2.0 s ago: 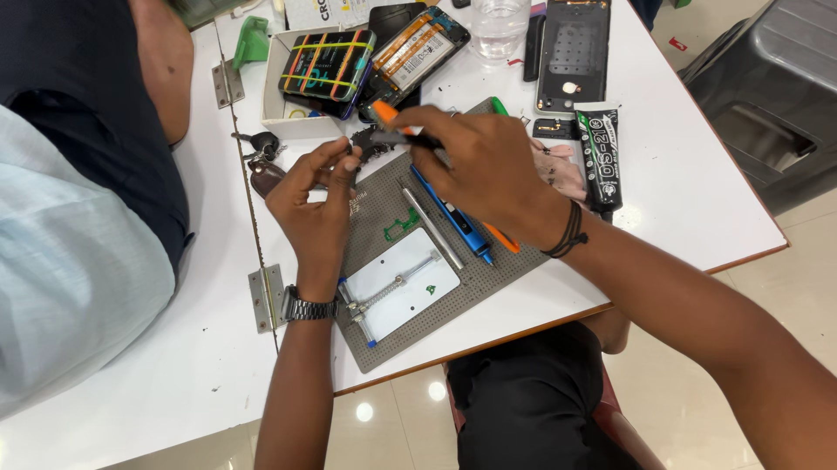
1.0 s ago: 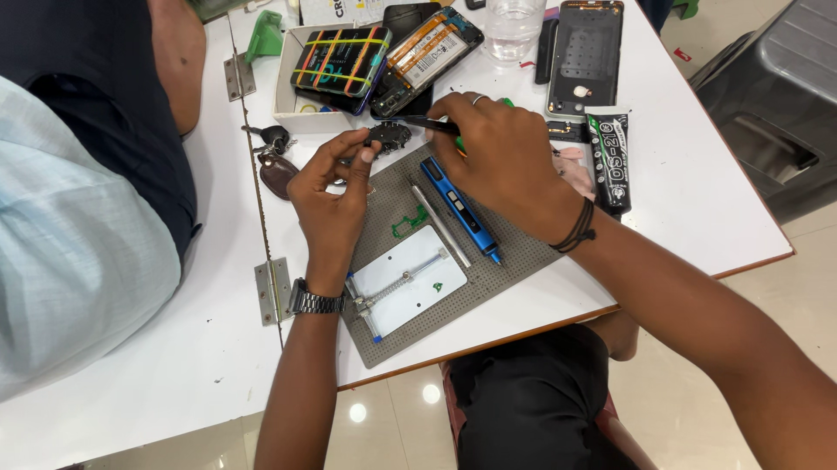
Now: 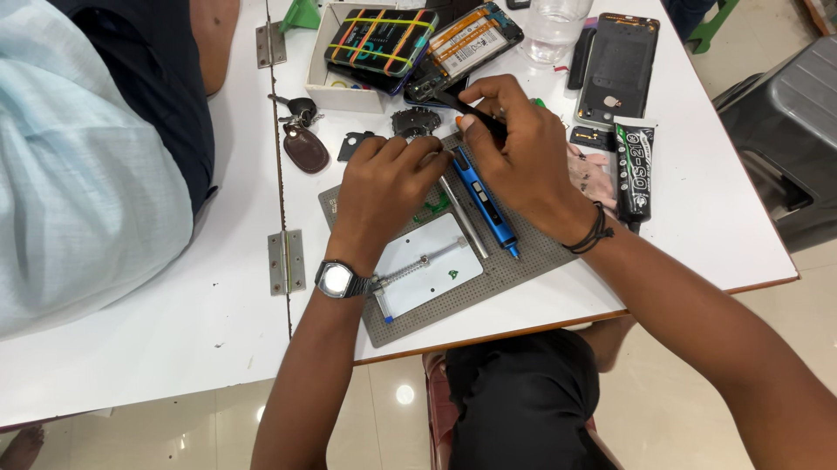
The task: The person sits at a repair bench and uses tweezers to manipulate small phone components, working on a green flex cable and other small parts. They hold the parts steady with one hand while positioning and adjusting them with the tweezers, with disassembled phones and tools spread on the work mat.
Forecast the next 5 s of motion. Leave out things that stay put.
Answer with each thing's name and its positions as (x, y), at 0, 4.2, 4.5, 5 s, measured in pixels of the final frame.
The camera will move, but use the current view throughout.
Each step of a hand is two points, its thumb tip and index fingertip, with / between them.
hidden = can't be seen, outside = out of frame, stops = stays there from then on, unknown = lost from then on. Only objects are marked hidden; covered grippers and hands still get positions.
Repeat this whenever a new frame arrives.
black ESD tweezers: (481, 117) hidden (551, 114) (532, 123)
left hand: (455, 144)/(473, 133) (467, 131)/(457, 114) (472, 141)/(459, 116) (460, 136)/(446, 115)

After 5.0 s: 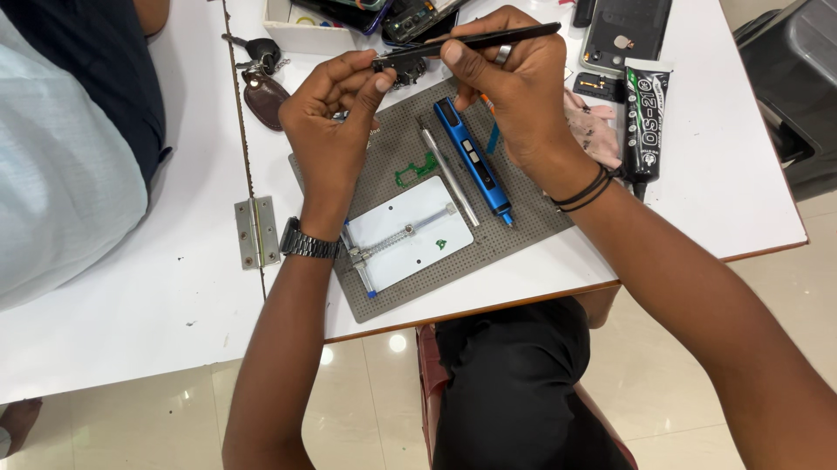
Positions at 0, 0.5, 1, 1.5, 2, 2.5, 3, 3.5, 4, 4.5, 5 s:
black ESD tweezers: (471, 42) (472, 42) (479, 42) (482, 45) (487, 50) (504, 37) (510, 37) (513, 39) (516, 43) (482, 117) (476, 108)
small black phone component: (379, 64) (381, 62) (389, 66) (391, 65) (391, 62) (391, 60) (401, 63) (402, 63) (403, 66) (396, 71) (396, 70)
left hand: (394, 60)/(378, 33) (402, 61)/(376, 25) (405, 62)/(387, 31) (401, 66)/(386, 38) (402, 64)/(386, 33) (403, 64)/(387, 32) (406, 75)/(391, 48) (402, 76)/(392, 56) (403, 74)/(395, 56) (398, 71)/(391, 53) (396, 71)/(390, 53)
right hand: (430, 23)/(438, 16) (429, 23)/(437, 18) (435, 27)/(439, 15) (443, 35)/(448, 22) (445, 49)/(454, 29) (470, 28)/(475, 17) (474, 29)/(475, 19) (477, 31)/(478, 21) (483, 42)/(489, 29) (439, 113)/(463, 105) (439, 104)/(461, 96)

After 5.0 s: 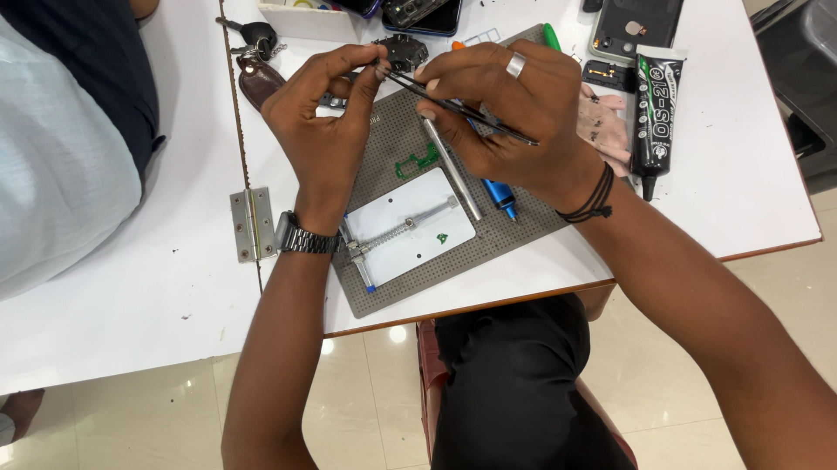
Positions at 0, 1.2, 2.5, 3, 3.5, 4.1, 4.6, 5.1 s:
black ESD tweezers: (460, 108) (486, 42) (449, 73) (455, 43) (459, 20) (462, 32) stops
small black phone component: (379, 67) (383, 56) (431, 119) (398, 76) (388, 65) (404, 62) stops
left hand: (379, 68)/(372, 48) (385, 65)/(375, 45) (448, 117)/(431, 97) (416, 83)/(401, 60) (408, 69)/(394, 53) (416, 69)/(405, 52) stops
right hand: (422, 104)/(444, 96) (449, 56)/(458, 43) (459, 50)/(428, 61) (470, 26)/(452, 48) (518, 4)/(501, 34) (495, 34)/(484, 39) (487, 36)/(478, 41) (487, 33)/(472, 38)

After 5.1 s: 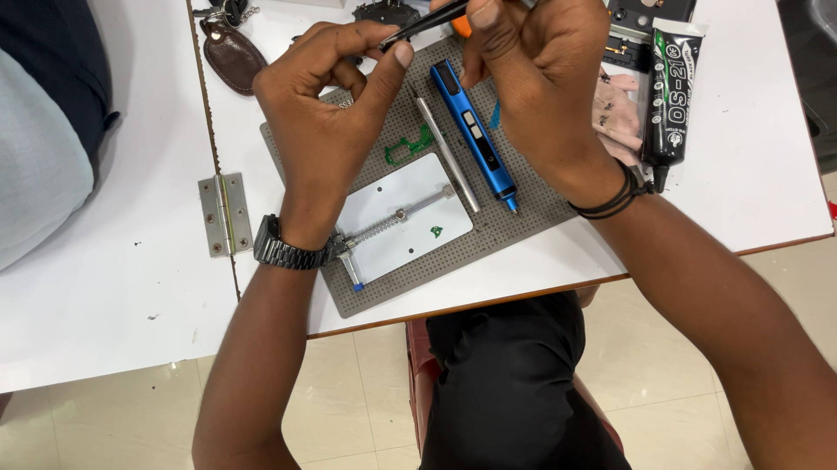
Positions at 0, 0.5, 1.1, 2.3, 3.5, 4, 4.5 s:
black ESD tweezers: (452, 10) (454, 12) (454, 14) (446, 11) (476, 64) (469, 71) (469, 76)
small black phone component: (390, 44) (391, 44) (391, 48) (342, 21) (351, 26) stops
left hand: (404, 55)/(391, 33) (403, 55)/(390, 34) (404, 58)/(392, 35) (312, 17)/(357, 18) (320, 20)/(367, 27) (324, 22)/(368, 27) (330, 25)/(374, 29)
right hand: (484, 12)/(467, 18) (488, 15)/(476, 24) (489, 5)/(475, 20) (487, 22)/(475, 24) (424, 74)/(436, 44) (424, 75)/(434, 57) (425, 84)/(434, 62)

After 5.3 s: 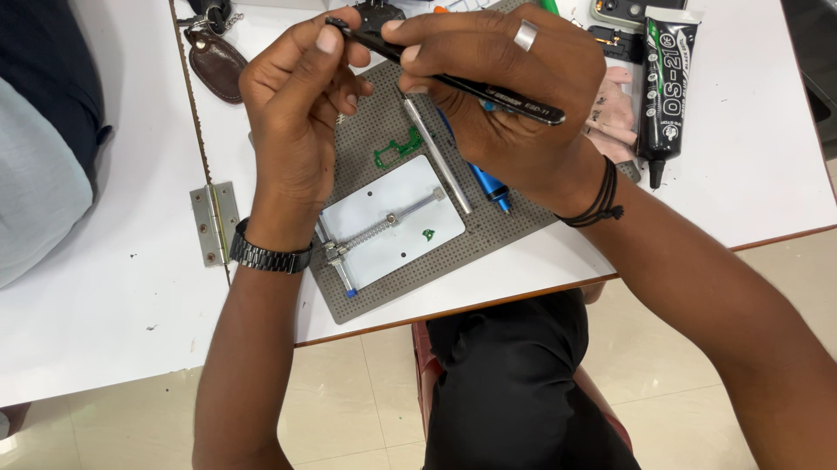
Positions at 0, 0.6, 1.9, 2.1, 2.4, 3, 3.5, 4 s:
black ESD tweezers: (451, 78) (454, 81) (479, 71) (477, 69) (479, 76) (474, 83) (478, 73) (421, 0)
small black phone component: (337, 25) (334, 27) (326, 20) (332, 27) (330, 26) (340, 33) (339, 32) (367, 34)
left hand: (322, 39)/(354, 23) (329, 42)/(357, 28) (323, 44)/(352, 13) (331, 47)/(358, 27) (329, 46)/(356, 27) (337, 51)/(367, 35) (312, 39)/(362, 34) (368, 44)/(355, 2)
right hand: (410, 90)/(416, 68) (412, 86)/(419, 61) (422, 90)/(438, 53) (422, 87)/(438, 51) (423, 95)/(440, 62) (423, 93)/(435, 62) (429, 82)/(439, 51) outside/(438, 9)

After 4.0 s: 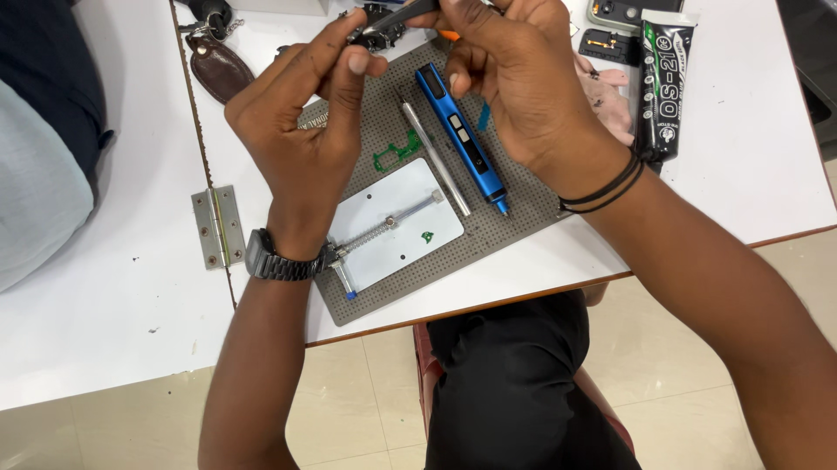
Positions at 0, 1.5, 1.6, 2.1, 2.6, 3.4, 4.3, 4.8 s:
black ESD tweezers: (418, 8) (478, 8) (482, 11) (481, 7) (514, 8) (501, 41) (509, 55) (435, 2)
left hand: (367, 51)/(354, 10) (348, 53)/(373, 29) (349, 53)/(374, 34) (350, 49)/(378, 33) (349, 52)/(381, 35) (360, 61)/(387, 46) (368, 67)/(392, 50) (378, 57)/(379, 23)
right hand: outside/(435, 16) (452, 31)/(451, 16) (450, 35)/(454, 18) (431, 35)/(424, 15) (448, 37)/(458, 7) (429, 59)/(443, 26) (435, 62)/(447, 31) (436, 27)/(446, 32)

